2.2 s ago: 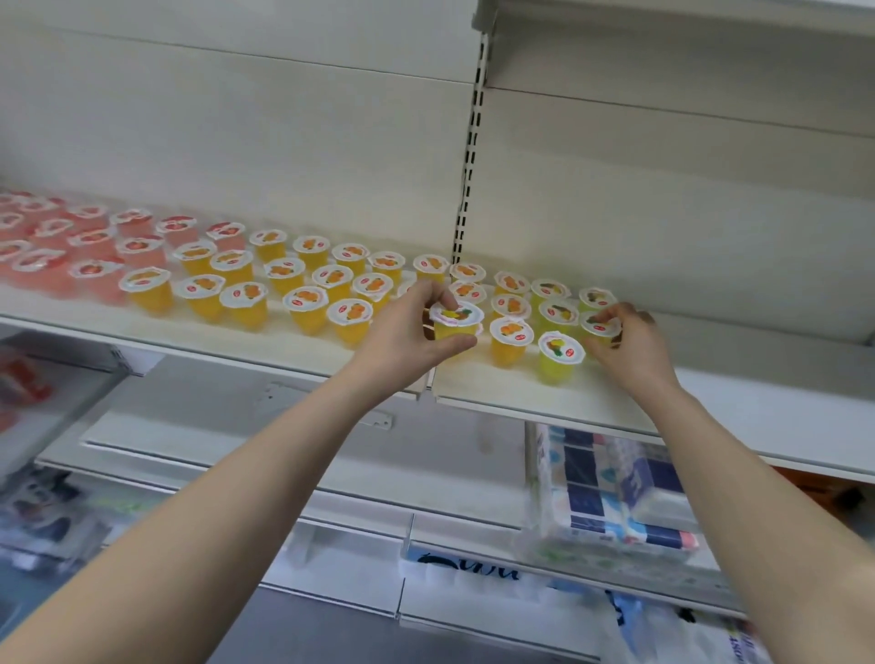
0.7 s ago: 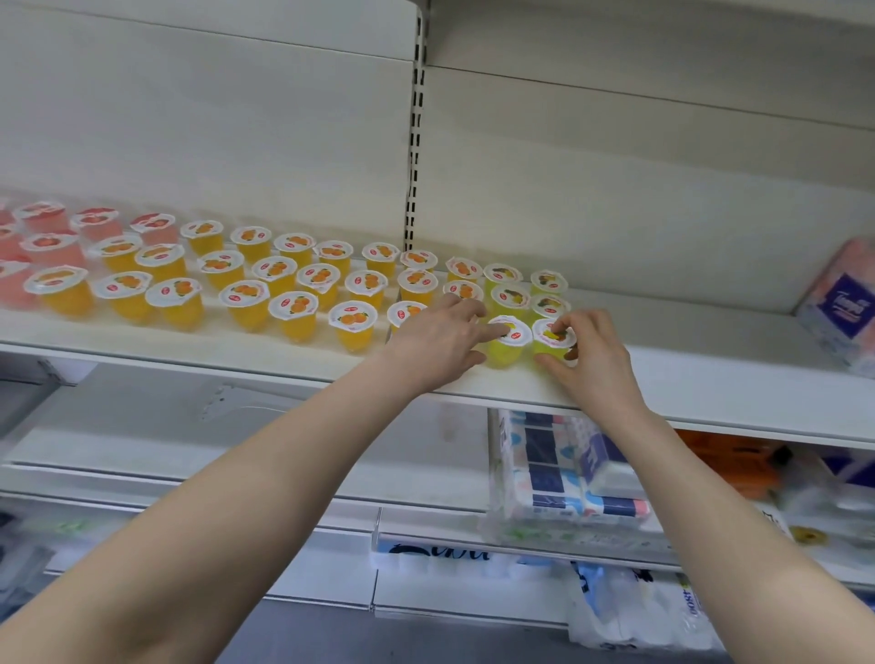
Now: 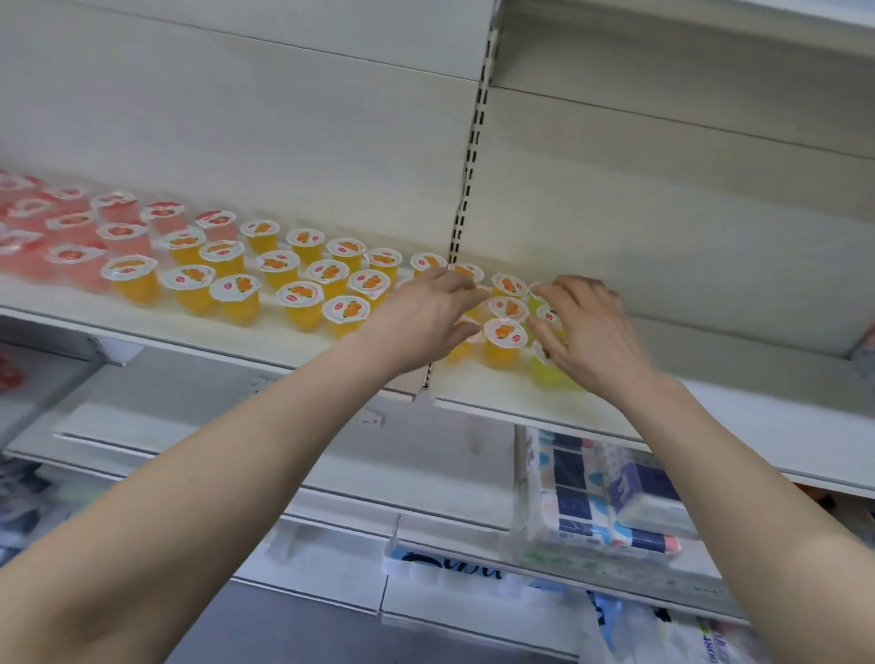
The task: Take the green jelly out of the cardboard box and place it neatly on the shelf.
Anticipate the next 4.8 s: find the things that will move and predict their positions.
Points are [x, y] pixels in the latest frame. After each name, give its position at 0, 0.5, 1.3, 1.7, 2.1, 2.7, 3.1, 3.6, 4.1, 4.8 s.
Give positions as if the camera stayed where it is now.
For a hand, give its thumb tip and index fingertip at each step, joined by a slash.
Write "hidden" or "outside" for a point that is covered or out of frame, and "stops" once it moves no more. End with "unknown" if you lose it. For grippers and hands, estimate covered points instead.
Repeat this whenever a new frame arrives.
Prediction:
left hand: [473, 328]/[479, 295] [176, 302]/[183, 277] outside outside outside outside outside outside outside outside
right hand: [535, 318]/[540, 298] [259, 288]/[273, 255] outside outside outside outside outside outside outside [30, 317]/[50, 280]

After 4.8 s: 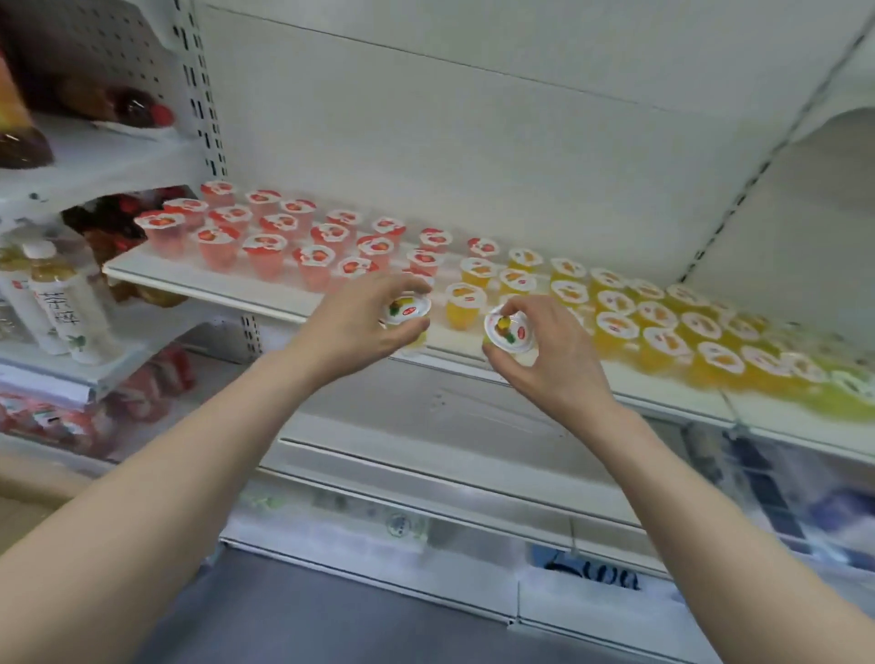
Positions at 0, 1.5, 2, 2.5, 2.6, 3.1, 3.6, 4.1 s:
green jelly cup: [510, 330] outside outside outside outside outside stops
green jelly cup: [406, 312] outside outside outside outside outside outside outside
left hand: [425, 323]/[429, 294] outside outside outside outside outside outside [814, 371]/[763, 355]
right hand: [489, 348]/[504, 315] outside outside outside outside outside outside [841, 366]/[816, 343]

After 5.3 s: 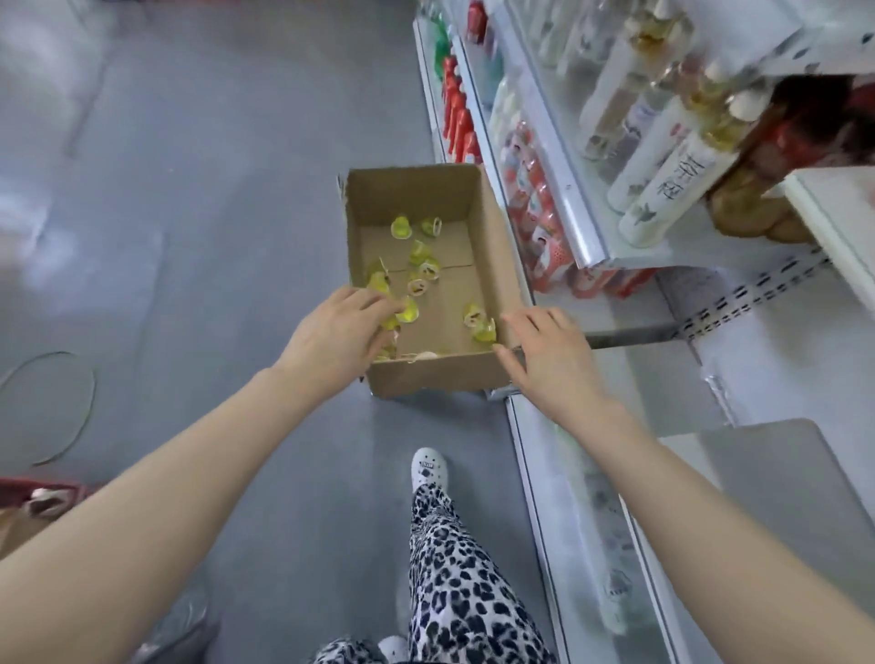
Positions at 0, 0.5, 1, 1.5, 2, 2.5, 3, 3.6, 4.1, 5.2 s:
green jelly cup: hidden [440, 332] [441, 345] [453, 326] [476, 301] [614, 451] outside hidden hidden hidden
green jelly cup: hidden [425, 357] [425, 357] [427, 353] [423, 302] [505, 379] outside hidden hidden hidden
left hand: [389, 331]/[399, 308] [404, 319]/[406, 308] [406, 344]/[417, 333] [420, 355]/[431, 341] [427, 319]/[423, 293] [504, 402]/[525, 352] outside unknown
right hand: [501, 346]/[508, 325] [455, 324]/[451, 310] [441, 351]/[443, 335] [456, 335]/[457, 318] [477, 316]/[481, 292] [593, 468]/[631, 422] outside unknown

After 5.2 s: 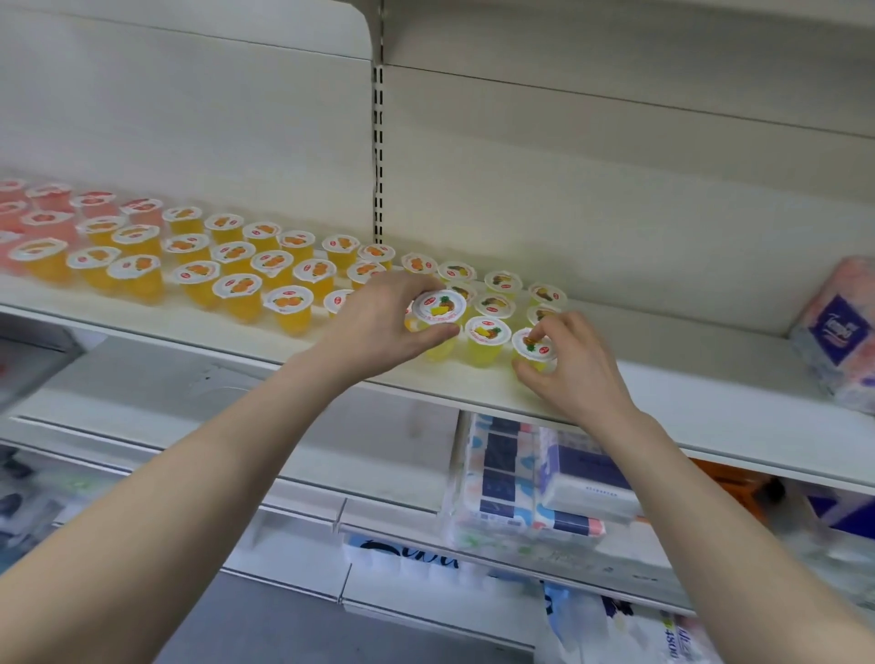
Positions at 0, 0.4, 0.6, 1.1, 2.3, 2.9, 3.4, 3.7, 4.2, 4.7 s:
green jelly cup: [437, 311] [518, 285] [551, 287] [601, 317] [591, 314] stops
left hand: [455, 325]/[444, 287] [533, 301]/[509, 268] [566, 300]/[548, 274] [527, 330]/[529, 316] [346, 293]/[345, 278] outside outside outside outside outside
right hand: [522, 366]/[535, 347] [507, 325]/[531, 280] [536, 309]/[566, 260] [586, 331]/[603, 300] [416, 288]/[430, 252] outside outside outside outside outside

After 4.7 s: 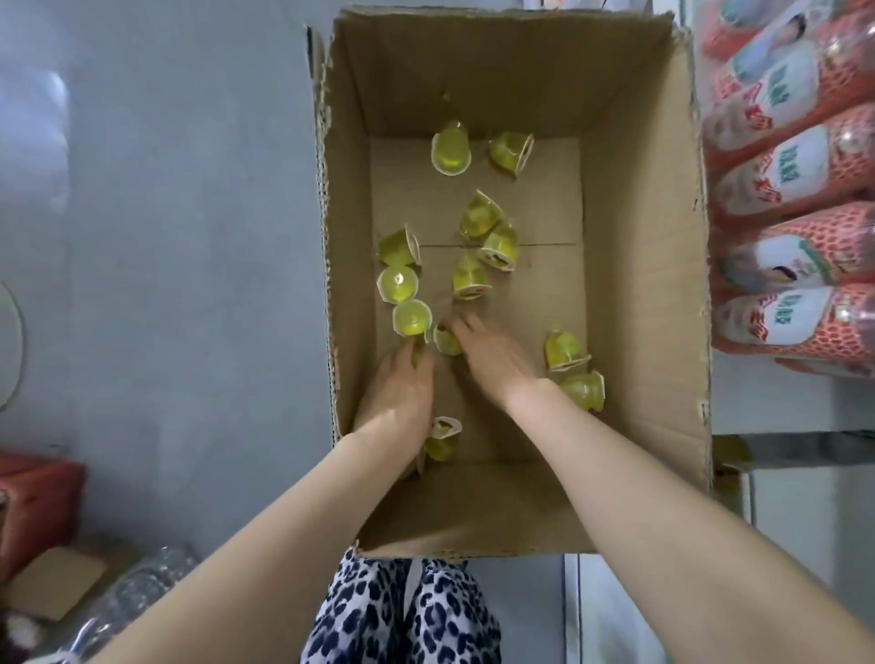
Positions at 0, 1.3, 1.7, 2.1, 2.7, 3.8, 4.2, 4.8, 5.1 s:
green jelly cup: [447, 340] outside hidden hidden hidden hidden hidden hidden hidden
green jelly cup: [412, 352] [508, 637] outside hidden hidden hidden hidden hidden hidden
left hand: [423, 393]/[429, 340] outside/[507, 607] outside unknown
right hand: [474, 351]/[446, 317] outside unknown

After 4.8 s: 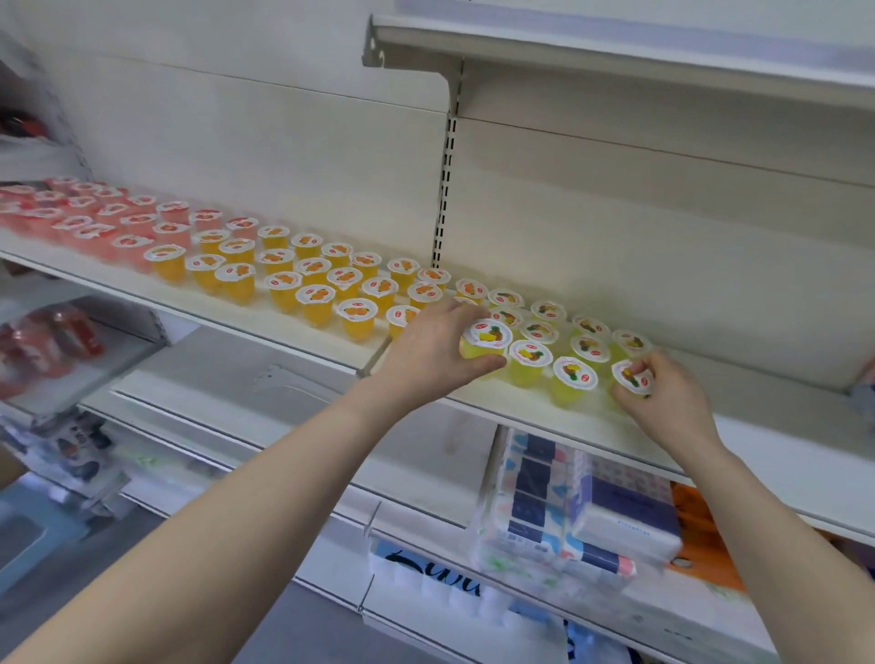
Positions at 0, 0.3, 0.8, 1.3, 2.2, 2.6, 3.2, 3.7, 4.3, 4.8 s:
green jelly cup: [485, 341] [497, 355] [552, 341] [617, 356] [621, 397] [619, 397] hidden hidden hidden hidden
left hand: [503, 356]/[487, 310] [517, 372]/[493, 336] [570, 360]/[550, 329] [541, 371]/[564, 348] [538, 389]/[573, 364] [541, 384]/[570, 362] [334, 346]/[339, 316] outside outside outside
right hand: [616, 390]/[631, 378] [610, 380]/[626, 369] [573, 375]/[582, 327] [604, 384]/[619, 348] [625, 383]/[621, 378] [626, 365]/[616, 370] [445, 326]/[448, 308] [89, 348]/[99, 322] outside outside

